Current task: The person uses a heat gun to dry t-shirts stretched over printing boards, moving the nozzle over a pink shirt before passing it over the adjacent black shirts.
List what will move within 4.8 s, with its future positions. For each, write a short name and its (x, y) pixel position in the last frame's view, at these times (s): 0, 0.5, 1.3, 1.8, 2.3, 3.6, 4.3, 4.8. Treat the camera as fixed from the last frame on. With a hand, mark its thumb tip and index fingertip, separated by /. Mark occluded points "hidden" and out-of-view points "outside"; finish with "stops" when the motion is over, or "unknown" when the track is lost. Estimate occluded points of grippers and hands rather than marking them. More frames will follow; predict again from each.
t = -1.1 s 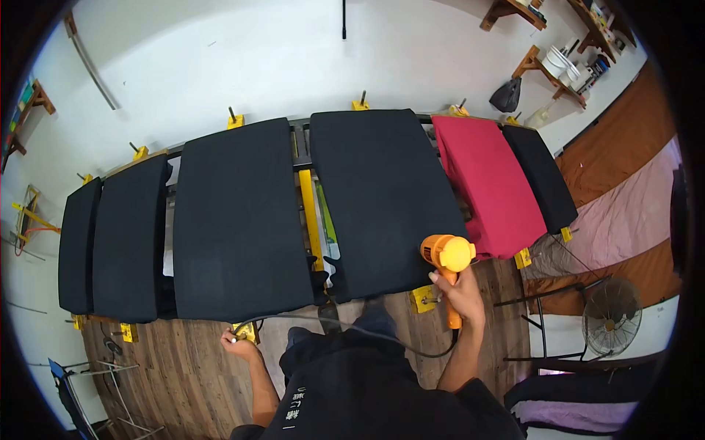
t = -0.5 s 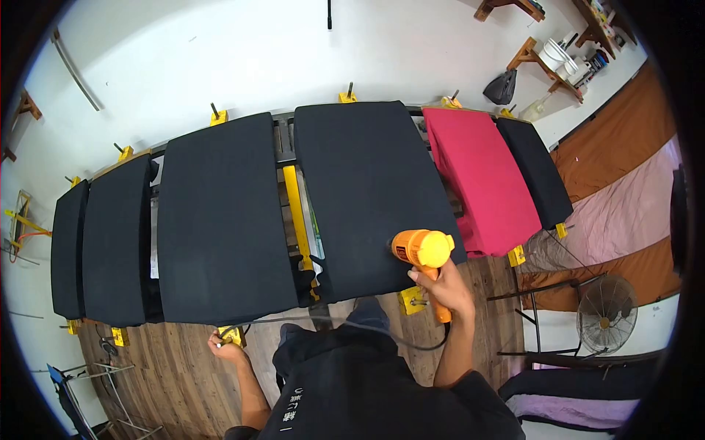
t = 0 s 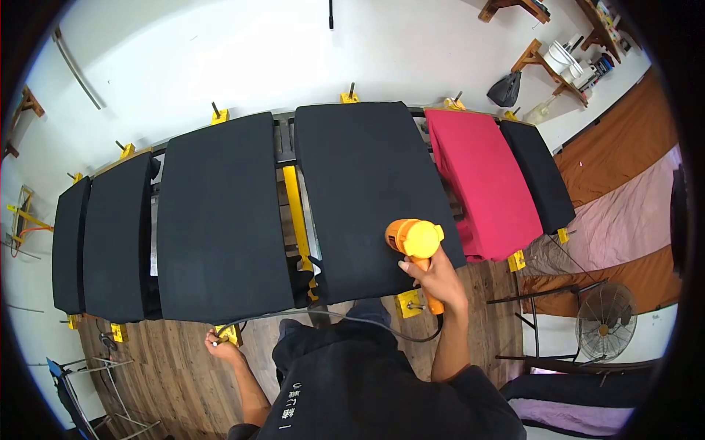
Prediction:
orange and yellow heat gun: (416, 245) (408, 242) (374, 248) (335, 251) (340, 259) (332, 257) (325, 257) (330, 261)
left hand: (208, 333)/(212, 329) (197, 343)/(195, 340) (388, 262)/(390, 262) (350, 275)/(339, 268) (358, 285)/(348, 283) (352, 285)/(342, 282) stops
right hand: (403, 262)/(418, 234) (398, 256)/(413, 230) (388, 299)/(391, 261) (403, 366)/(398, 356) (459, 345)/(453, 333) (570, 345)/(587, 313) (492, 272)/(477, 235) (534, 319)/(527, 302)

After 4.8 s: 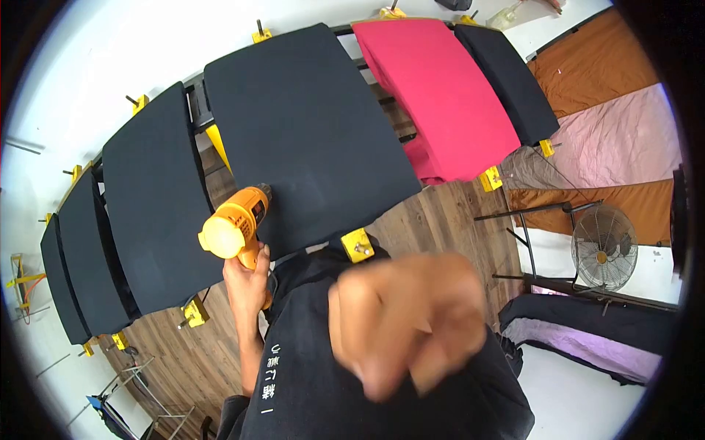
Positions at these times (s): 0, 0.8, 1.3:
right hand: (391, 371)/(356, 349) outside outside

